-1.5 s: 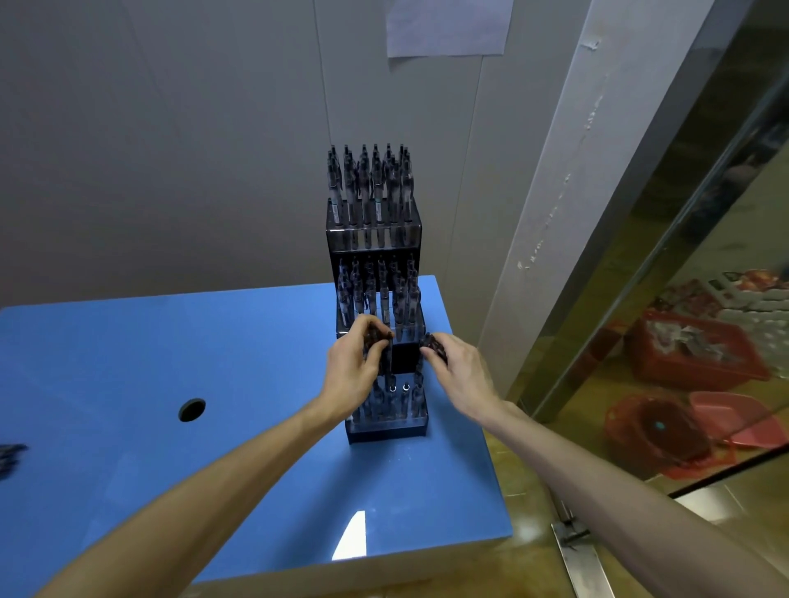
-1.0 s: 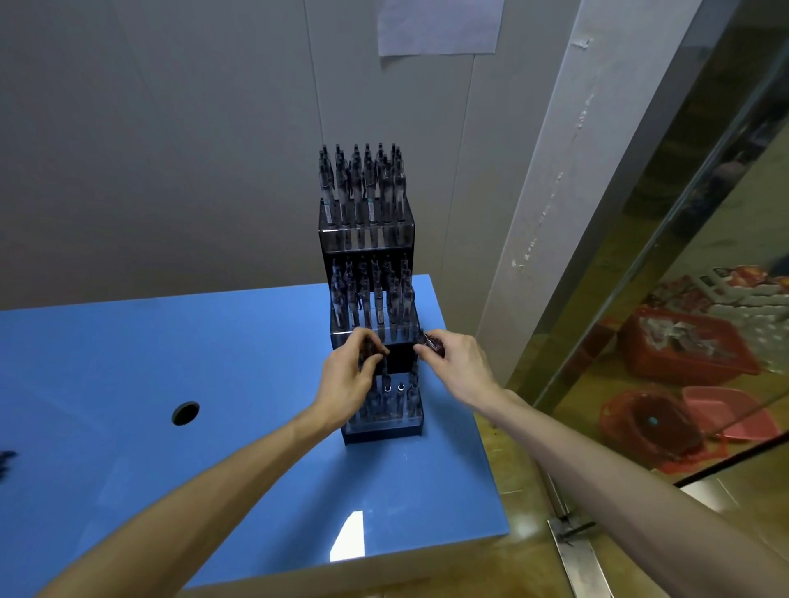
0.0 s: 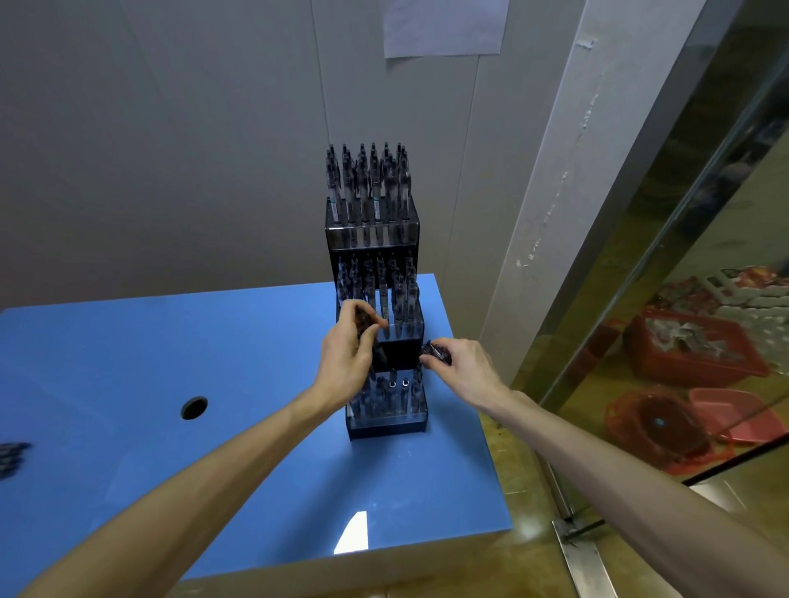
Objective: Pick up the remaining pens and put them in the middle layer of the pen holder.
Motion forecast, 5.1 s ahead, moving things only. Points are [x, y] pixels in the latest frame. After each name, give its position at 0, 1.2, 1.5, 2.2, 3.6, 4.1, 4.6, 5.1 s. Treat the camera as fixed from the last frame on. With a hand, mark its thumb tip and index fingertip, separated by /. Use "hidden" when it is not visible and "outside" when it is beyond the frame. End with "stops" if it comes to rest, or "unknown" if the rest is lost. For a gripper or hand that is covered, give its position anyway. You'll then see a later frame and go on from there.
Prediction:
bunch of black pens: [365, 323] [325, 317] [338, 313] [350, 320] [320, 360] stops
bunch of black pens: [436, 354] [439, 297] [430, 292] [410, 341] [375, 356] [415, 353] [394, 334] [409, 353]
left hand: [370, 327]/[374, 318] [328, 310]/[329, 306] [343, 311]/[345, 307] [354, 320]/[356, 316] [327, 325]/[327, 326] [328, 330]/[328, 329] stops
right hand: [423, 355]/[435, 364] [422, 286]/[420, 299] [410, 287]/[414, 297] [394, 345]/[411, 353] [360, 364]/[391, 369] [377, 357]/[389, 361] [385, 337]/[400, 345] [368, 353]/[395, 350]

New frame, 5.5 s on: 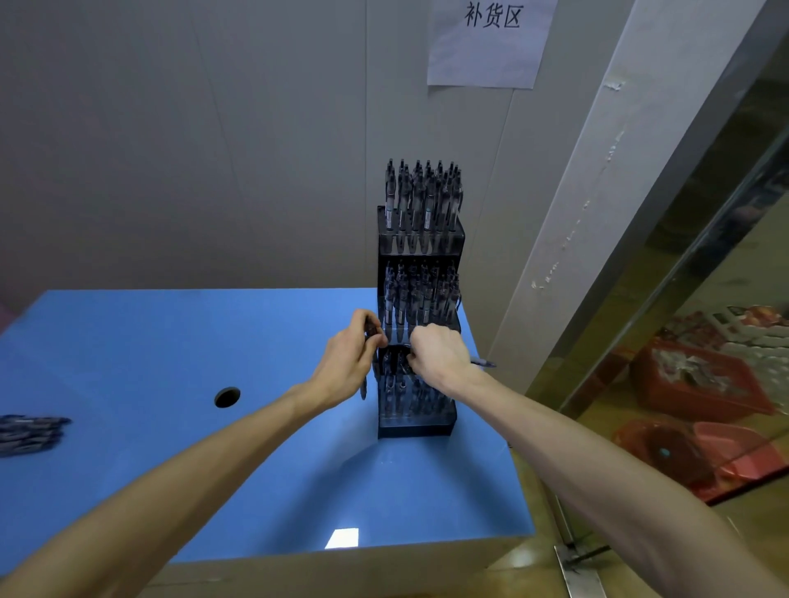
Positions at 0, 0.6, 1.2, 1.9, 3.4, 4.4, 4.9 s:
bunch of black pens: [365, 360] [371, 361] [368, 356] [369, 358] [403, 330] [399, 330] [396, 326]
bunch of black pens: [444, 356] [441, 340] [410, 353] [411, 352] [454, 338] [462, 346] [448, 355]
left hand: [375, 333]/[375, 332] [381, 334]/[383, 330] [378, 334]/[380, 333] [375, 337]/[376, 336] [410, 325]/[411, 323] [404, 325]/[405, 323] [400, 323]/[401, 321]
right hand: [421, 353]/[427, 358] [437, 350]/[451, 352] [403, 362]/[420, 362] [403, 356]/[409, 361] [444, 334]/[464, 352] [455, 345]/[478, 357] [433, 355]/[449, 372]

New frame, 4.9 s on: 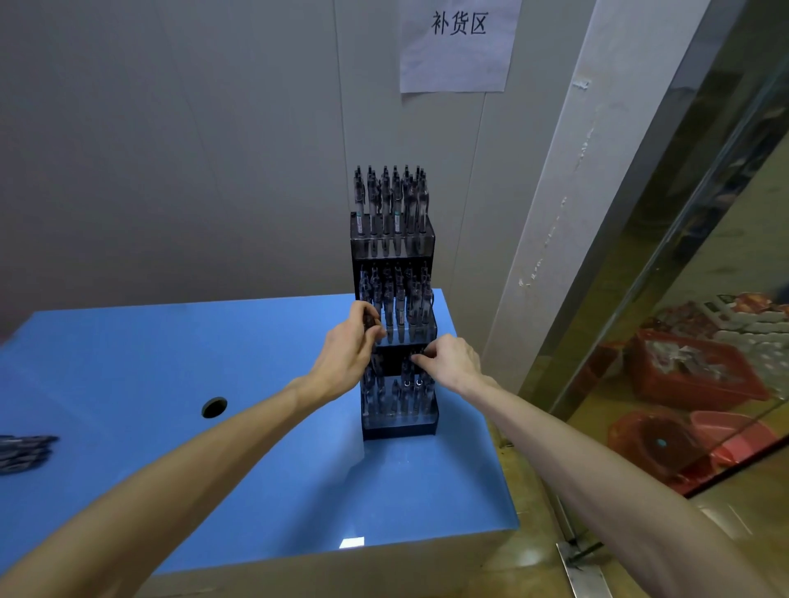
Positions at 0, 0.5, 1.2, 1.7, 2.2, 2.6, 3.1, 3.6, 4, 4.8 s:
bunch of black pens: [370, 328] [374, 324] [352, 350] [366, 332] [356, 333] [355, 343] [350, 362] [362, 358] [365, 361] [371, 373]
bunch of black pens: [425, 354] [396, 346] [427, 332] [408, 339] [405, 337] [396, 345] [399, 355] [397, 357] [396, 359] [393, 369]
left hand: [374, 324]/[375, 323] [377, 315]/[377, 311] [366, 308]/[368, 288] [363, 319]/[370, 314] [366, 322]/[370, 319] [370, 338]/[372, 320] [358, 339]/[360, 330] [366, 353]/[368, 346] [371, 354]/[371, 346] [362, 370]/[370, 363]
right hand: [411, 355]/[427, 371] [373, 348]/[381, 348] [418, 353]/[421, 336] [407, 332]/[412, 345] [410, 303]/[412, 320] [395, 324]/[396, 325] [396, 336]/[396, 333] [393, 334]/[394, 332] [392, 343]/[393, 340] [395, 351]/[390, 344]

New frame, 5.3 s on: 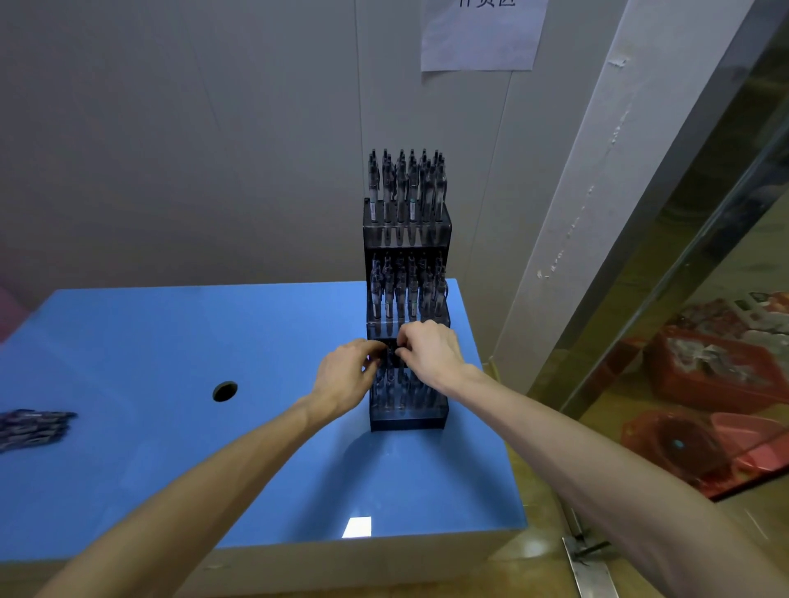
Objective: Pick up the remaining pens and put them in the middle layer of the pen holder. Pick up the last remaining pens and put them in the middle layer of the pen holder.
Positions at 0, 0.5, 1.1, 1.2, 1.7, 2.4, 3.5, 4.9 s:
bunch of black gel pens: [27, 434] [27, 434] [27, 434] [27, 434] [27, 434] [27, 434] [48, 430] [68, 418]
bunch of black gel pens: [43, 420] [43, 420] [43, 420] [43, 420] [43, 420] [43, 420] [63, 411] [85, 410]
left hand: [374, 355]/[384, 347] [379, 350]/[364, 360] [275, 406]/[249, 395] [237, 421]/[211, 407] outside outside [30, 395]/[22, 389] [62, 398]/[52, 380]
right hand: [402, 342]/[402, 339] [399, 346]/[404, 343] [350, 401]/[346, 363] [320, 412]/[316, 377] [35, 472]/[47, 418] [5, 418]/[26, 400] [34, 404]/[71, 385] [70, 391]/[88, 386]

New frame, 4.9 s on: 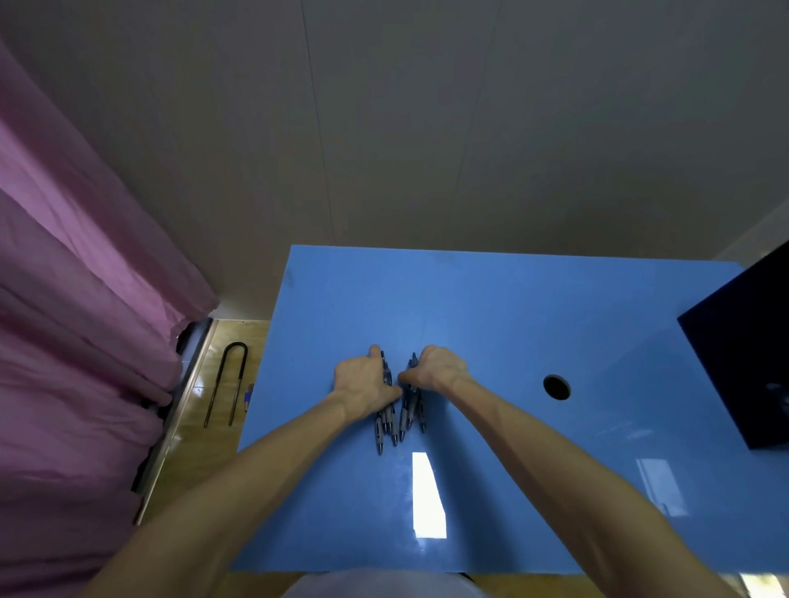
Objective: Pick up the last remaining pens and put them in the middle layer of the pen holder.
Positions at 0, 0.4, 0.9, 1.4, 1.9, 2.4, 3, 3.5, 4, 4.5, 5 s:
bunch of black gel pens: [386, 402] [385, 379] [379, 369] [395, 387] [571, 376] outside outside outside outside outside outside
bunch of black gel pens: [413, 397] [427, 397] [435, 397] [462, 424] [673, 461] outside outside outside outside outside outside
left hand: [396, 384]/[371, 362] [386, 373]/[379, 358] [383, 355]/[375, 351] [417, 379]/[402, 376] [631, 386]/[602, 365] outside outside outside outside outside outside
right hand: [404, 378]/[422, 374] [418, 378]/[432, 378] [432, 372]/[446, 386] [471, 397]/[478, 417] [694, 423]/[685, 449] outside outside outside outside outside outside

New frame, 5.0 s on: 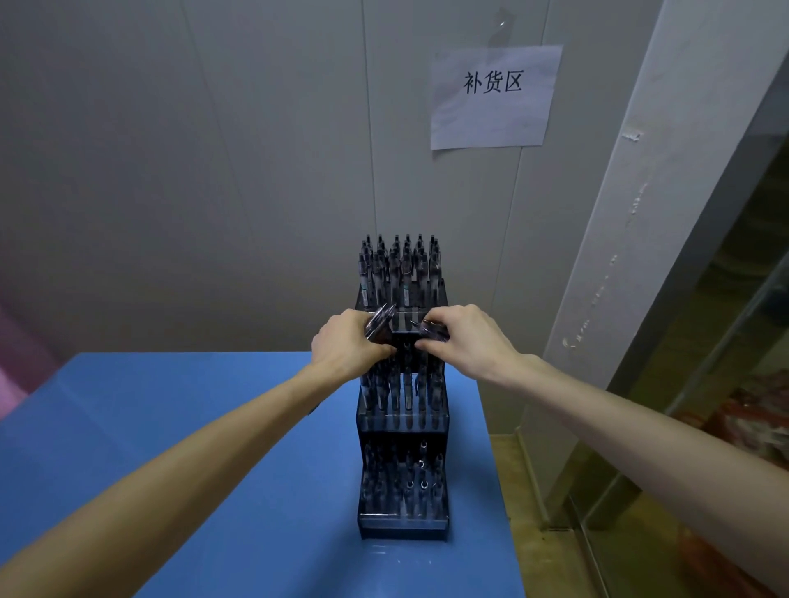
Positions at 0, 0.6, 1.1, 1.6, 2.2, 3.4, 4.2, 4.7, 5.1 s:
bunch of black gel pens: [372, 329] [383, 333] [367, 335] [361, 344] [383, 385] [372, 422] stops
bunch of black gel pens: [434, 330] [434, 340] [455, 327] [465, 335] [457, 378] [438, 399] [429, 416] [425, 425] [427, 425]
left hand: [391, 348]/[377, 345] [399, 350]/[384, 349] [391, 309]/[383, 338] [378, 330]/[382, 348] [403, 389]/[396, 416] [393, 443]/[385, 435] [392, 443]/[377, 436] [388, 444]/[376, 435] [383, 453]/[375, 446]
right hand: [415, 342]/[425, 332] [424, 351]/[431, 350] [431, 309]/[437, 337] [437, 315]/[436, 338] [427, 388]/[445, 398] [416, 401]/[420, 404] [410, 418]/[417, 421] [409, 426]/[413, 431] [411, 426]/[420, 435]

